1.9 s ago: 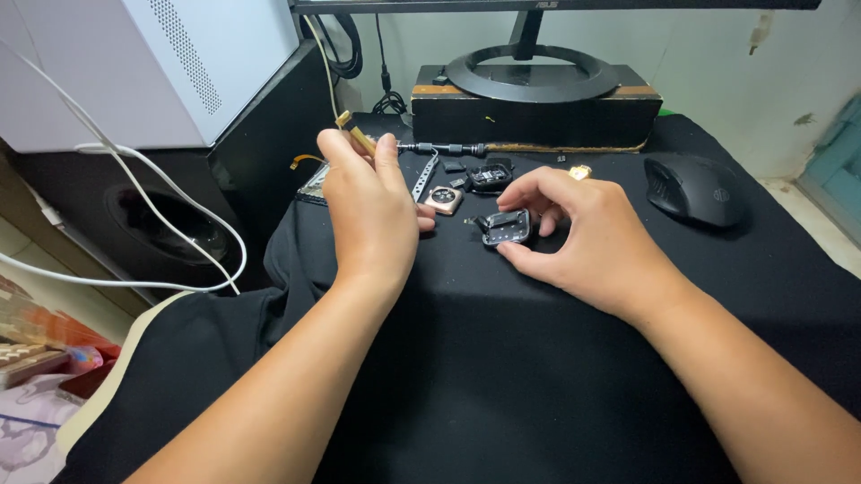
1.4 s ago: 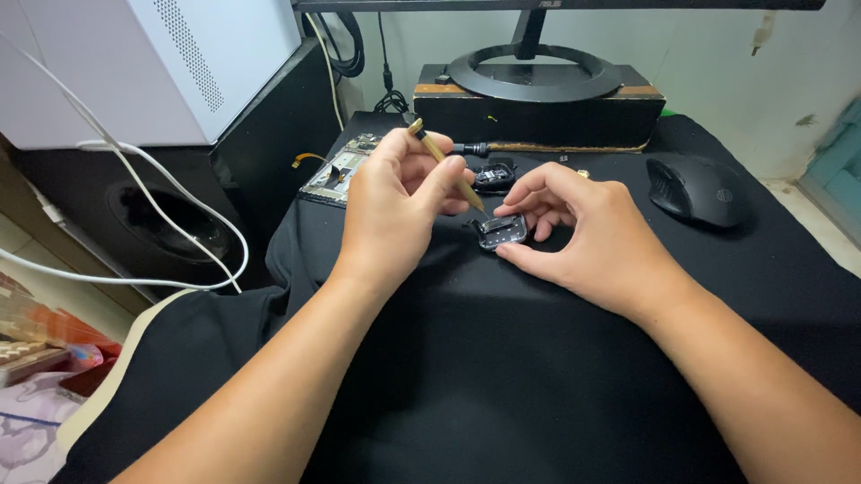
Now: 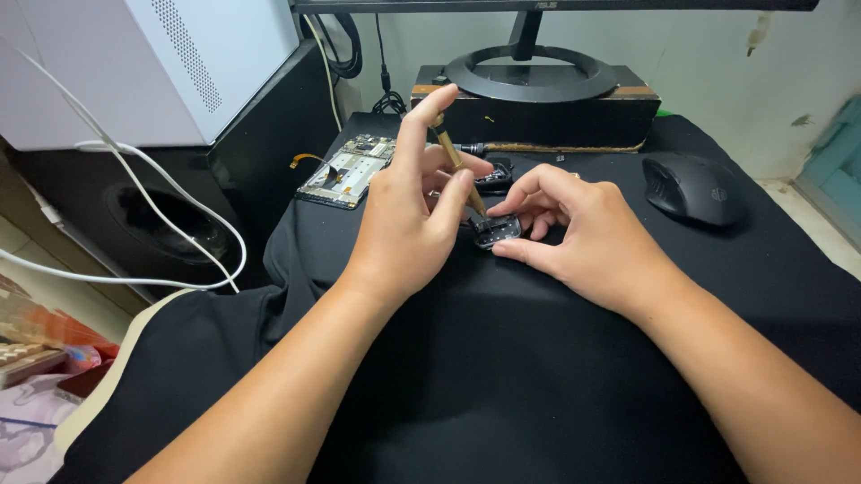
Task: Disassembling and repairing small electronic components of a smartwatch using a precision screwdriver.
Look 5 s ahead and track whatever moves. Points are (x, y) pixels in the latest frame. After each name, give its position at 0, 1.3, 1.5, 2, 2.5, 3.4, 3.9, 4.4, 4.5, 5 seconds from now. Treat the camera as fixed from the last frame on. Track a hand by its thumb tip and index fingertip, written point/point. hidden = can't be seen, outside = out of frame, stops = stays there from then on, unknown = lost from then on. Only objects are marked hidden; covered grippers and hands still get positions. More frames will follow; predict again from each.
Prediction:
left hand: (465, 176)/(454, 93) (477, 174)/(455, 85) (470, 174)/(458, 84) (482, 181)/(465, 89) (481, 181)/(464, 87) (481, 183)/(457, 85) (471, 180)/(457, 88) (480, 183)/(462, 92) (476, 183)/(459, 86) (480, 177)/(457, 87)
right hand: (496, 254)/(500, 216) (503, 251)/(502, 189) (503, 249)/(500, 181) (501, 254)/(503, 193) (498, 252)/(505, 202) stops

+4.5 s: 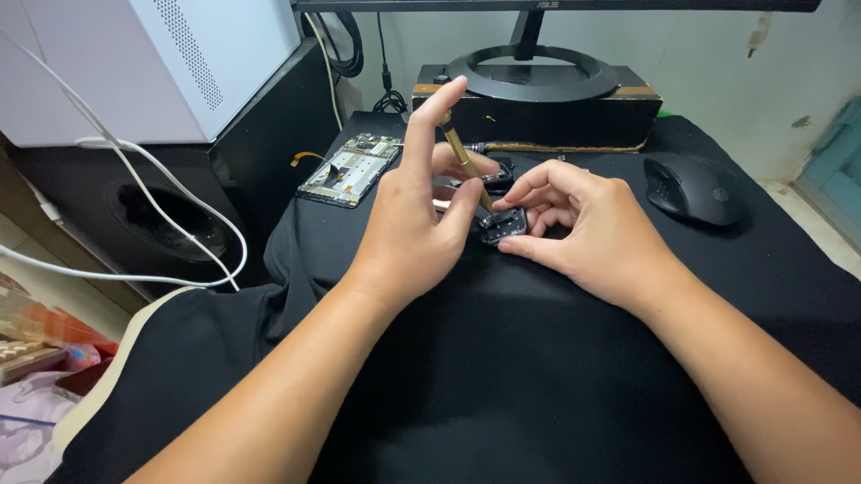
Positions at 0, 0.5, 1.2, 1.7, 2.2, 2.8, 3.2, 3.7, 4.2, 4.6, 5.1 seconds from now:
gold precision screwdriver: (468, 167) (466, 165) (457, 167) (403, 145) (383, 152) (365, 143) (388, 135) (385, 146) (388, 147) stops
left hand: (476, 182)/(460, 84) (480, 175)/(458, 85) (473, 181)/(446, 96) (417, 150)/(391, 111) (393, 159)/(385, 147) (372, 146)/(369, 139) (398, 143)/(401, 138) (394, 148)/(400, 144) (397, 148)/(404, 147) (399, 151)/(406, 153) (393, 152)/(407, 158)

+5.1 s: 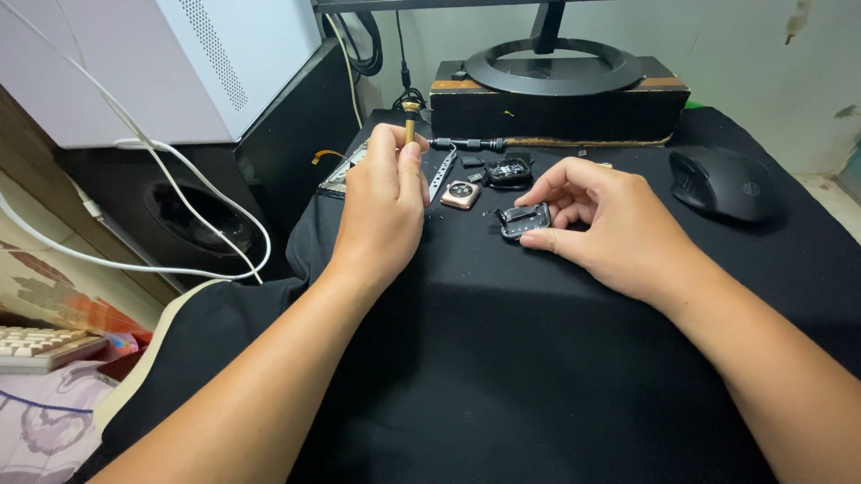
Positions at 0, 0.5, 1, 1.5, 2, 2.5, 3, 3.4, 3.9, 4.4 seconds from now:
gold precision screwdriver: (410, 148) (406, 149) (405, 149) (420, 149) (475, 146) (486, 157) (496, 159) (514, 161) (520, 154) (528, 157)
left hand: (411, 148)/(424, 154) (408, 145)/(425, 154) (405, 141)/(422, 149) (434, 156)/(419, 109) (490, 157)/(451, 75) (501, 170)/(474, 94) (504, 170)/(491, 91) (521, 189)/(522, 90) (518, 170)/(530, 75) (532, 175)/(545, 88)
right hand: (524, 244)/(524, 209) (523, 245)/(520, 204) (522, 244)/(517, 202) (521, 244)/(521, 204) (518, 248)/(524, 198) (517, 253)/(528, 190) (519, 253)/(538, 197) (521, 252)/(552, 203) (524, 253)/(564, 207) (525, 250)/(564, 203)

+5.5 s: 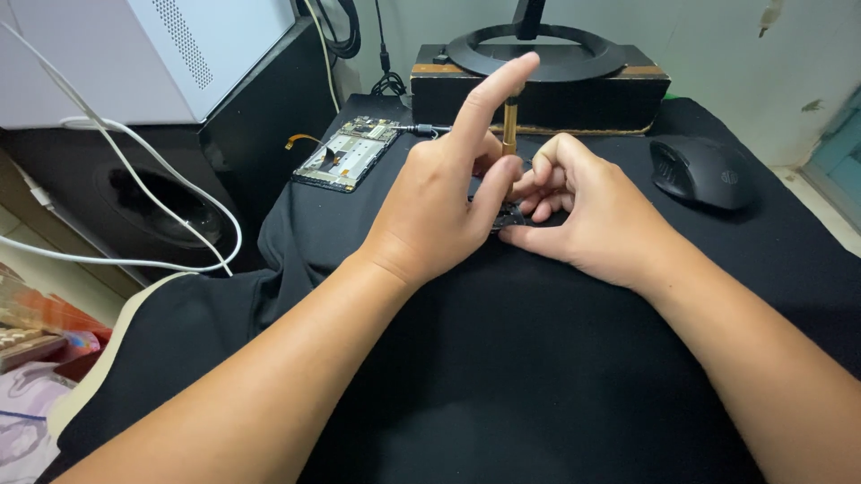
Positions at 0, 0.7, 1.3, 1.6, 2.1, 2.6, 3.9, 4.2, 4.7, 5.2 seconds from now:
left hand: (506, 162)/(522, 61) (515, 166)/(524, 68) (512, 167)/(523, 67) (511, 166)/(519, 63) (506, 162)/(505, 59) (501, 162)/(506, 55) (509, 162)/(500, 62) (515, 169)/(516, 70) (505, 173)/(510, 57) (509, 162)/(493, 57)

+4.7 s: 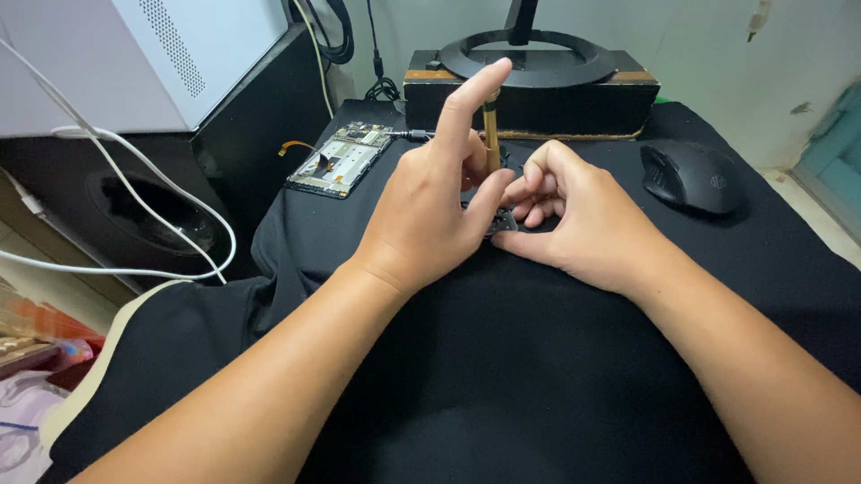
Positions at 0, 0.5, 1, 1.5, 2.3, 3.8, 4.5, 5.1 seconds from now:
gold precision screwdriver: (492, 148) (485, 149) (473, 146) (468, 145) (467, 146) (304, 145) (317, 150) (315, 152)
open dark smartwatch casing: (500, 223) (497, 223) (495, 223) (488, 238) (488, 243) (481, 241) stops
gray perforated watch strap: hidden hidden hidden hidden hidden (401, 184) (401, 184) (377, 186)
left hand: (496, 180)/(498, 67) (500, 169)/(482, 66) (487, 157)/(466, 66) (478, 152)/(462, 63) (474, 155)/(463, 65) (296, 137)/(256, 97) (314, 144)/(277, 99) (311, 142)/(270, 100)
right hand: (497, 242)/(536, 197) (497, 245)/(535, 199) (487, 249)/(502, 217) (488, 236)/(493, 235) (503, 229)/(536, 240) (443, 209)/(443, 218) (401, 190)/(400, 194) (400, 182)/(389, 192)

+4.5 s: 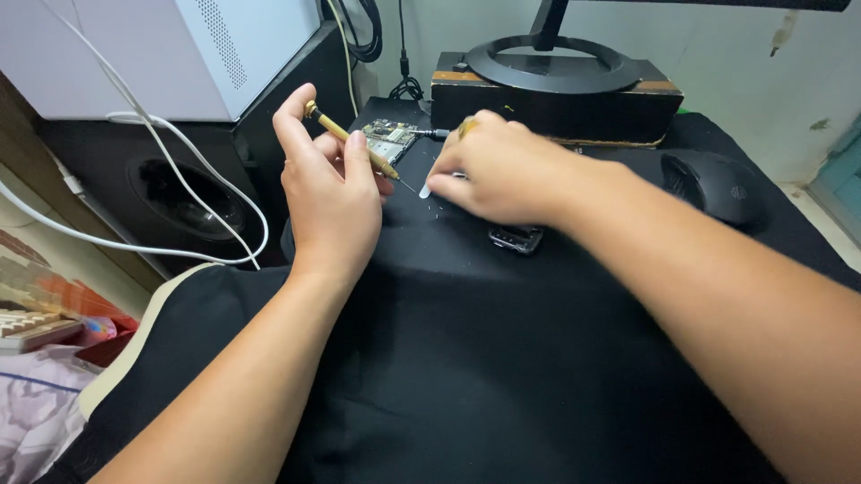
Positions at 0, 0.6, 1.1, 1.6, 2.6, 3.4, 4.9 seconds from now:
gold precision screwdriver: (355, 144) (353, 145) (365, 148) (482, 185) (475, 195) (473, 198) (494, 191)
gray perforated watch strap: (429, 184) (410, 180) (433, 157) stops
left hand: (353, 137)/(320, 93) (350, 135)/(314, 94) (367, 143)/(331, 87) (489, 188)/(465, 109) (484, 200)/(455, 133) (484, 201)/(452, 136) (491, 210)/(489, 123)
right hand: (430, 186)/(427, 190) (428, 178)/(416, 188) (490, 238)/(499, 204) (522, 261)/(517, 223) stops

